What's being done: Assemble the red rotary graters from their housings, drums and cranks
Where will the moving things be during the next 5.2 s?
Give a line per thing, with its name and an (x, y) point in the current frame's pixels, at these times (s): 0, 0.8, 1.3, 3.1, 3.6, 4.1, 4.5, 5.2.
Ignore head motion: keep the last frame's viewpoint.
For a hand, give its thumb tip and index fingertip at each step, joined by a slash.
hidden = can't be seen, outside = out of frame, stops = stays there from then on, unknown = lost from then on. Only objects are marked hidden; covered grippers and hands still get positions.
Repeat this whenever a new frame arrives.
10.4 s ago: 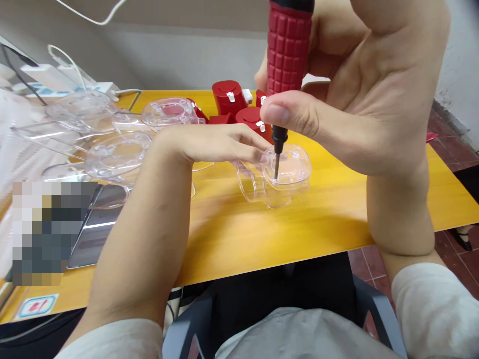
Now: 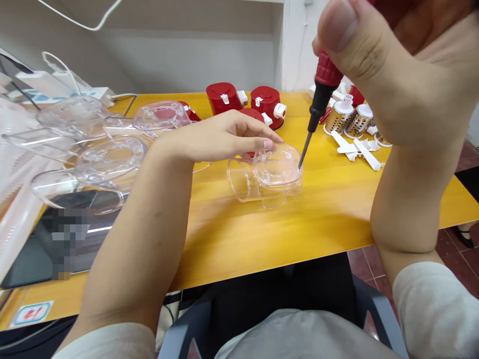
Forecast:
red-handled screwdriver: (329, 72) (323, 60) (323, 54) (312, 81) (311, 83) (310, 86) (307, 84) (317, 82)
left hand: (276, 150)/(281, 147) (274, 150)/(277, 153) (276, 150)/(273, 155) (278, 154)/(267, 162) (280, 156)/(266, 163) (280, 156)/(263, 163) (278, 157)/(265, 163) (280, 150)/(267, 164)
right hand: outside/(298, 45) (307, 39)/outside (304, 56)/outside outside/(332, 37) unknown

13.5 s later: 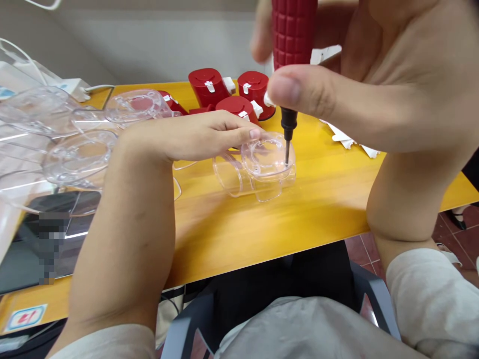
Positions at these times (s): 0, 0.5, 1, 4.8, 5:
red-handled screwdriver: (293, 55) hidden hidden (349, 39) (338, 31)
left hand: (261, 137)/(253, 155) (263, 137)/(256, 154) (265, 137)/(257, 154) (268, 134)/(264, 149) (269, 134)/(265, 149)

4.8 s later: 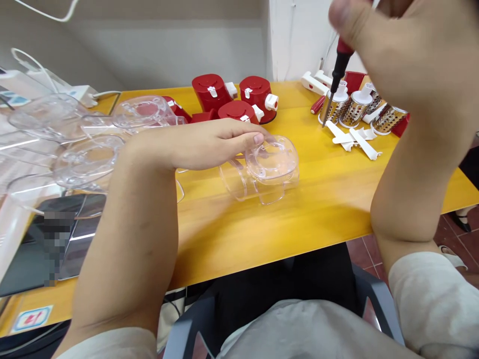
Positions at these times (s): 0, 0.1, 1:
red-handled screwdriver: (346, 46) (335, 39) (297, 121)
left hand: (268, 138)/(265, 152) (270, 137)/(266, 152) (265, 127)/(268, 129)
right hand: (337, 32)/outside (333, 52)/(318, 39) (296, 137)/(295, 129)

